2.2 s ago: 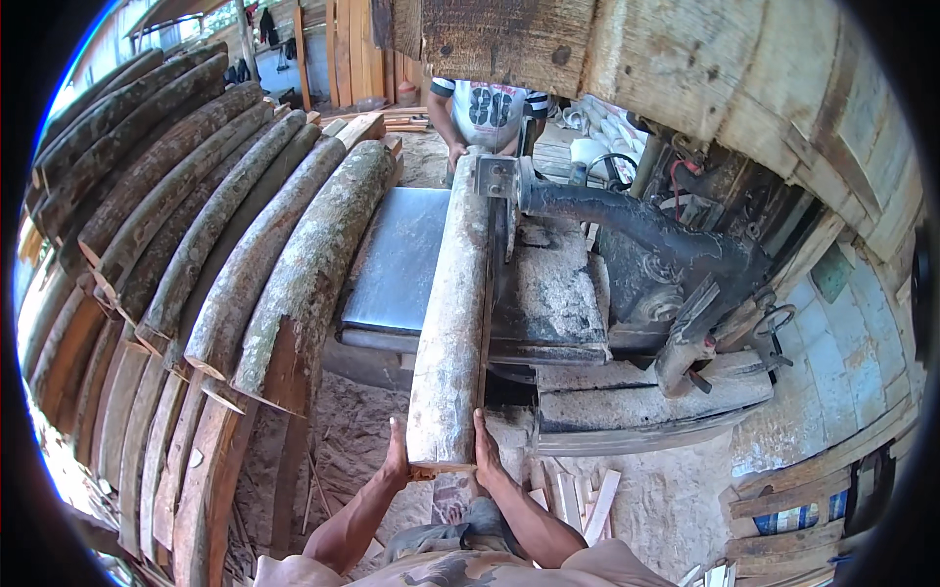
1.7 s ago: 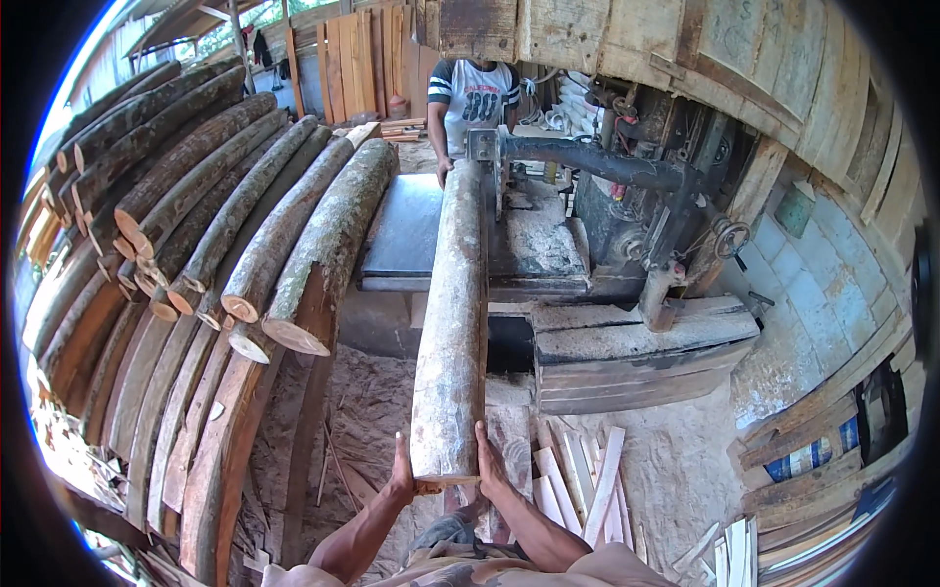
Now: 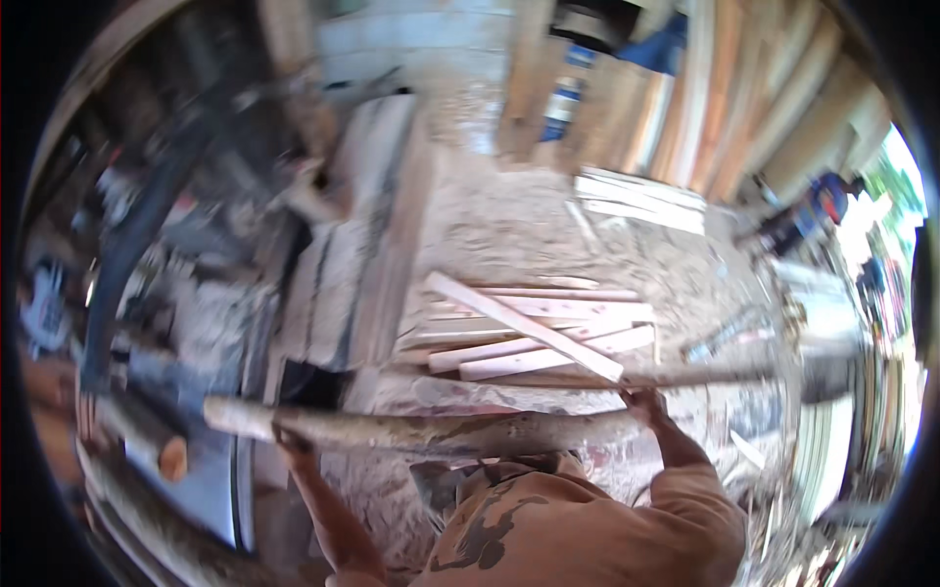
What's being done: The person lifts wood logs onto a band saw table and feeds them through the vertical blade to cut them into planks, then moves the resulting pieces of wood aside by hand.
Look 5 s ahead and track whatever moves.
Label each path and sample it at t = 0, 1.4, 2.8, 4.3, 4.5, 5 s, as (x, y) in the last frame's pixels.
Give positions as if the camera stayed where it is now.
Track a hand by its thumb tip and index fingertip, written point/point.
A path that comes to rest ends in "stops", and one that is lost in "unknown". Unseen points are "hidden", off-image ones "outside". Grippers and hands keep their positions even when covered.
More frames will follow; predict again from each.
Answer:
pale mottled log: (144, 430) (144, 430) (156, 501) outside outside (98, 512)
grey bark-faced plank: hidden hidden (234, 402) (402, 412) (371, 399) (332, 398)
left hand: (296, 432)/(271, 422) (492, 519)/(495, 521) (322, 504)/(327, 475) (522, 515)/(532, 482) (453, 521)/(473, 482) (301, 442)/(313, 434)
right hand: (623, 391)/(633, 404) (477, 409)/(480, 404) (307, 452)/(318, 432) (581, 383)/(587, 377) (592, 352)/(606, 359) (573, 323)/(594, 328)

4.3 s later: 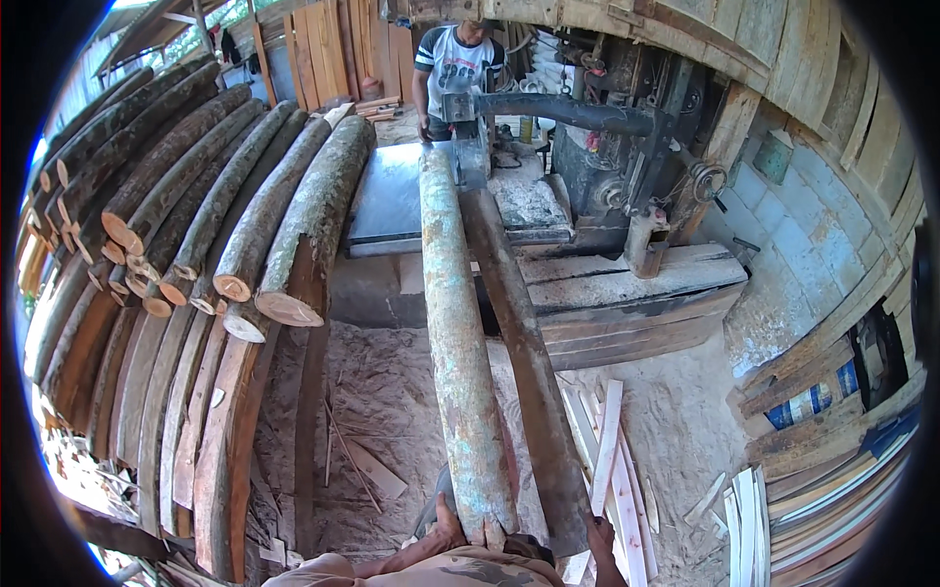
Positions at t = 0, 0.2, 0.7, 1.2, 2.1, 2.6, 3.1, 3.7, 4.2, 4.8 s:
pale mottled log: (455, 330) (446, 225) (412, 97) (412, 97) (412, 97) (412, 97) (478, 121) (508, 182) (526, 350) (476, 410)
grey bark-faced plank: (526, 360) (526, 337) (518, 306) (456, 292) (357, 228) stops
greenish bark-faced plank: hidden hidden hidden hidden hidden (455, 190) (455, 204) (459, 243) (461, 310) (434, 317)
left hand: (443, 490)/(477, 498) (430, 425)/(470, 441) (470, 286)/(473, 299) (484, 302)/(467, 298) (440, 404)/(431, 403) (445, 231)/(447, 247) (448, 269)/(469, 277) (454, 362)/(476, 368) (457, 447)/(473, 450) (435, 463)/(465, 459)
right hand: (589, 513)/(592, 522) (621, 513)/(614, 534) (646, 477)/(645, 502) (560, 414)/(566, 427) (500, 207)/(501, 204) (546, 98)/(549, 95) (501, 206)/(512, 200) (508, 348)/(507, 341) (517, 456)/(515, 430) (490, 579)/(499, 533)

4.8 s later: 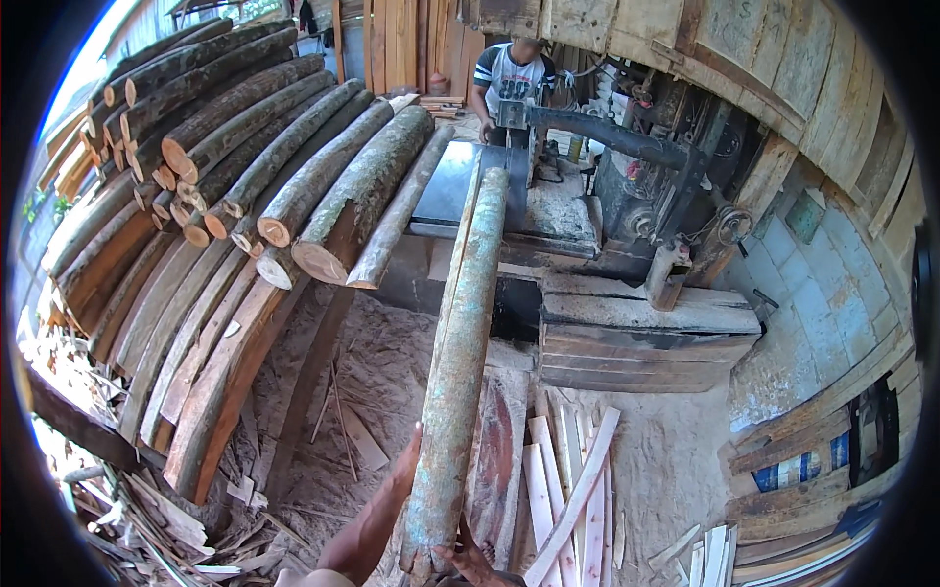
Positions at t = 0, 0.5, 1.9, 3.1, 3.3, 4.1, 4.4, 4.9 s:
pale mottled log: (463, 345) (450, 291) (438, 181) (427, 197) stops
greenish bark-faced plank: (451, 293) (463, 195) (497, 176) (468, 302) (470, 247) (510, 95) (510, 95) (505, 157)
thin bark edging strip: hidden hidden hidden (489, 327) (510, 286) hidden hidden hidden
left hand: (419, 426)/(448, 432) (419, 286)/(438, 295) (410, 266)/(383, 238) (430, 469)/(415, 443) (443, 354)/(419, 336) (452, 366)/(451, 377) (465, 285)/(466, 298) (484, 253)/(492, 266)
right hand: (438, 547)/(460, 510) (447, 496)/(476, 473) (425, 262)/(442, 255) (472, 422)/(487, 408) (533, 483)/(539, 473) (583, 422)/(589, 420) (523, 229)/(527, 235) (504, 285)/(520, 297)

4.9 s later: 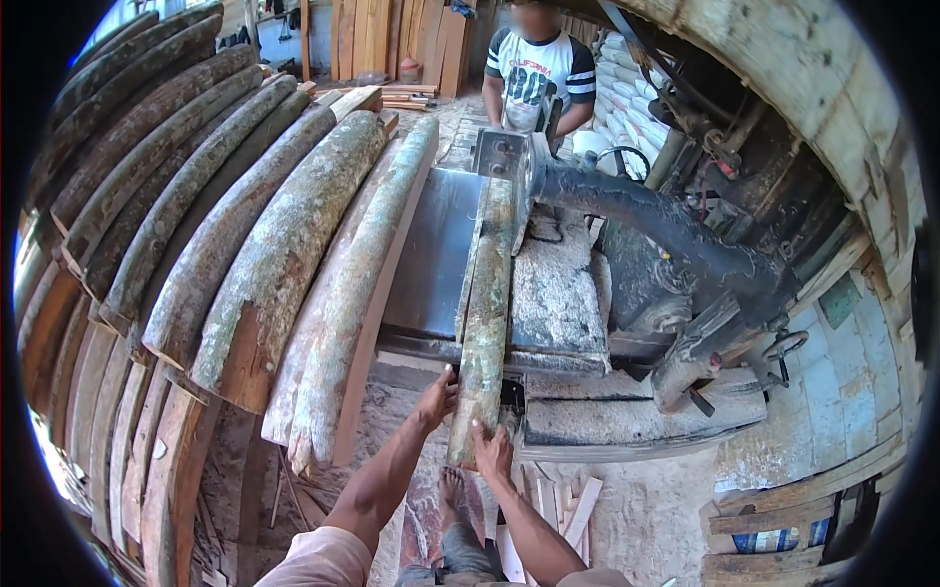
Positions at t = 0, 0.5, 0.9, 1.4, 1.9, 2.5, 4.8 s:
greenish bark-faced plank: (486, 316) outside outside (380, 345) (397, 299) stops
thin pale wood strip: (468, 271) (439, 408) (389, 448) (121, 499) (275, 577) (331, 534) (331, 534)
left hand: (448, 367)/(459, 374) (440, 505)/(440, 498) outside/(376, 580) outside (331, 553)/(325, 546) (414, 528)/(407, 515) outside
right hand: (475, 425)/(496, 430) outside outside (375, 459)/(353, 466) (385, 405)/(393, 416) (478, 390)/(467, 402) (402, 451)/(420, 438)

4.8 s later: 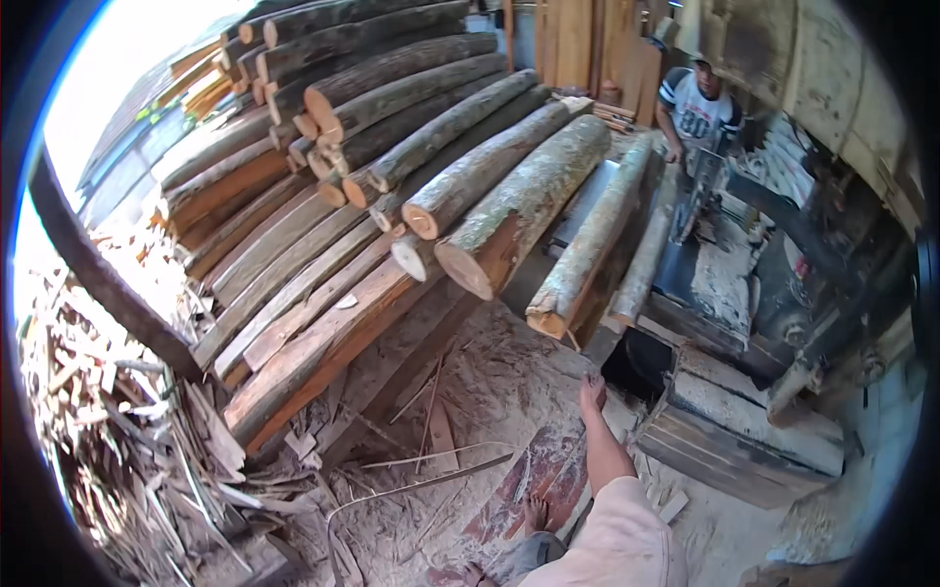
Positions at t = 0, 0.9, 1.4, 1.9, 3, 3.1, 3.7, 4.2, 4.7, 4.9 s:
grey bark-faced plank: (646, 249) hidden hidden (714, 244) (691, 313) (686, 326) (655, 509) (603, 582) stops
short flat wood offcut: hidden hidden hidden hidden hidden hidden (671, 291) (671, 291) (657, 280) (608, 462)
right hand: (599, 376)/(614, 375) (522, 496)/(518, 498) (634, 443)/(632, 445) (698, 265)/(712, 276) (614, 441)/(617, 451) (600, 458)/(604, 469) outside outside (602, 563)/(605, 560) (686, 434)/(689, 435)

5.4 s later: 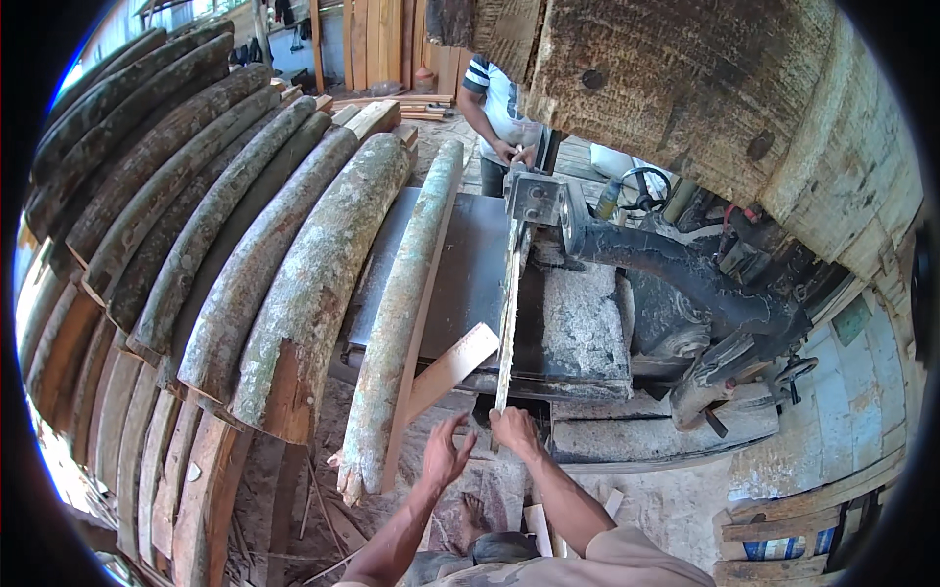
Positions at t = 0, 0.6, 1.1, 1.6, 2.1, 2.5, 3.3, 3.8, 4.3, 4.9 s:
pale mottled log: (404, 308) (404, 308) (404, 308) (404, 308) (404, 308) (404, 308) (404, 308) (404, 308) (404, 308) (493, 285)
greenish bark-faced plank: (513, 301) (505, 386) (489, 482) outside (559, 558) (559, 558) (559, 558) (559, 558) (559, 558) hidden
tapered bark sliver: hidden (495, 352) (485, 452) outside hidden hidden hidden hidden hidden hidden
left hand: (476, 439)/(464, 415) (479, 446)/(476, 433) (471, 559)/(469, 539) outside unknown
right hand: (495, 410)/(505, 421) (472, 547)/(482, 557) outside outside unknown

